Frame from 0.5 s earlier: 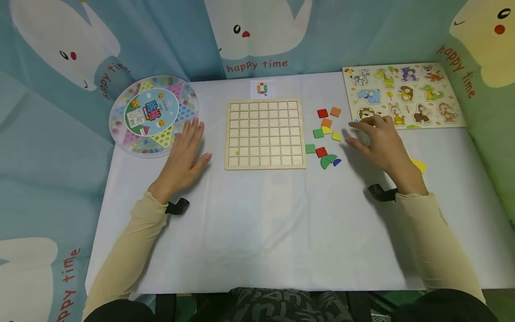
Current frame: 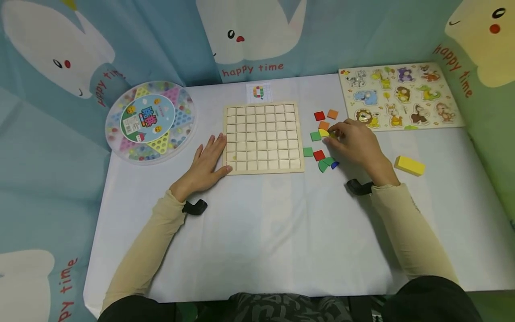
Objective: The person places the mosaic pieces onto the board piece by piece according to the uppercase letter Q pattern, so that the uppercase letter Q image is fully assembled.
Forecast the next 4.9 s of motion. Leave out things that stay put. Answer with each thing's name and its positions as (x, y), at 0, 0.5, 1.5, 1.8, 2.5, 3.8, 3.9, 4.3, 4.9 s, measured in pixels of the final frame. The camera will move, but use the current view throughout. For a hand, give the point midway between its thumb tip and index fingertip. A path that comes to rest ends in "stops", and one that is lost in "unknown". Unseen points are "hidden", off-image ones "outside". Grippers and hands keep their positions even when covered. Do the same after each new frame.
yellow trapezoid mosaic piece: (334, 138) (334, 137) (327, 131) (321, 127) (289, 120) (252, 117) stops
right hand: (338, 137) (339, 138) (338, 127) (333, 127) (301, 119) (262, 116) stops

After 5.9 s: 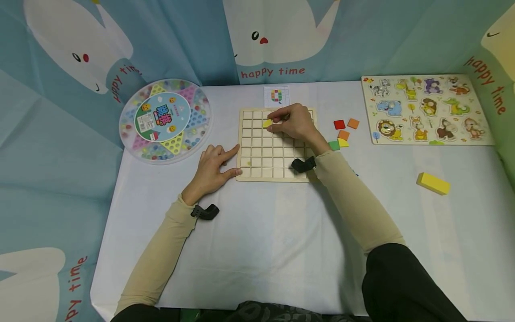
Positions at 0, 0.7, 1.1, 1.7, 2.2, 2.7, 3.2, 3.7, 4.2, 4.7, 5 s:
red square mosaic piece: (340, 124) hidden hidden (340, 125) (338, 120) (332, 114) (315, 113) (295, 115) (282, 121) (280, 123) (278, 123)
right hand: (279, 123) (319, 118) (344, 117) (353, 123) (352, 121) (340, 114) (327, 113) (306, 115) (295, 120) (292, 123) (291, 123)

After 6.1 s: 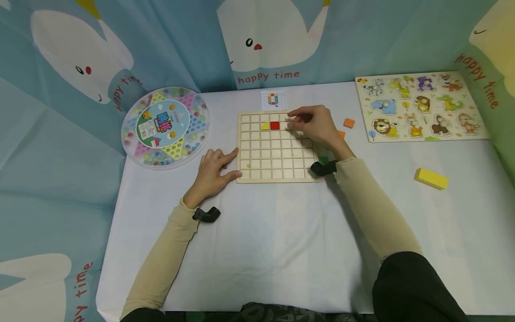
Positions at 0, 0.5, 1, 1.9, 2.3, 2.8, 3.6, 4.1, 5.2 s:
yellow trapezoid mosaic piece: hidden hidden (339, 142) (339, 142) (338, 141) (337, 141) (325, 123) (311, 119) (287, 123)
right hand: (299, 121) (332, 130) (353, 144) (352, 144) (348, 144) (346, 143) (334, 122) (319, 118) (296, 123)

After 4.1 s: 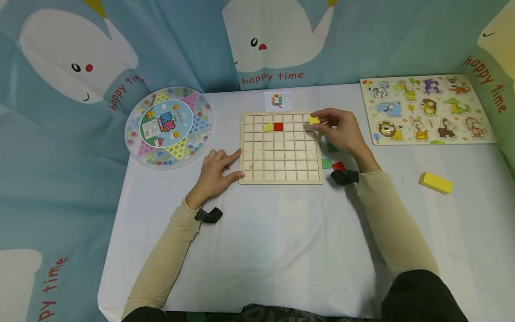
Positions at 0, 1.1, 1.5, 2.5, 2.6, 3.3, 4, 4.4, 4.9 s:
yellow trapezoid mosaic piece: (315, 121) (291, 124) stops
right hand: (323, 120) (299, 124) (298, 126) (299, 127) (299, 127) (316, 125) (344, 147) stops

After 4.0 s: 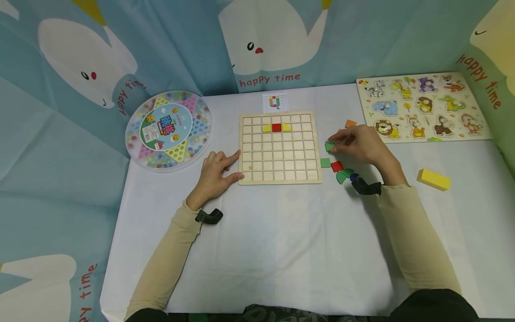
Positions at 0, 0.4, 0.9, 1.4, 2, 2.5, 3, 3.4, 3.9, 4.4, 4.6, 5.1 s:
green square mosaic piece: (330, 146) (331, 148) (332, 146) (330, 136) (315, 135) (303, 136) (297, 137) (289, 135) stops
right hand: (341, 146) (344, 148) (345, 148) (339, 134) (326, 134) (315, 136) (309, 136) (301, 136) (299, 137) (300, 136) (300, 136) (307, 136)

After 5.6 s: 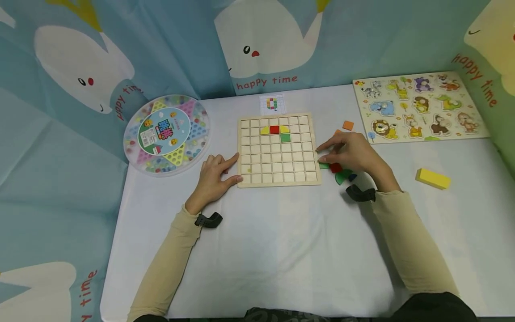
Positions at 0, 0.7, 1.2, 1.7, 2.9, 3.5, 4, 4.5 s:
green square mosaic piece: (324, 165) (324, 161) (326, 141) (312, 137) (289, 144) stops
right hand: (330, 156) (335, 161) (334, 140) (323, 137) (301, 145) stops

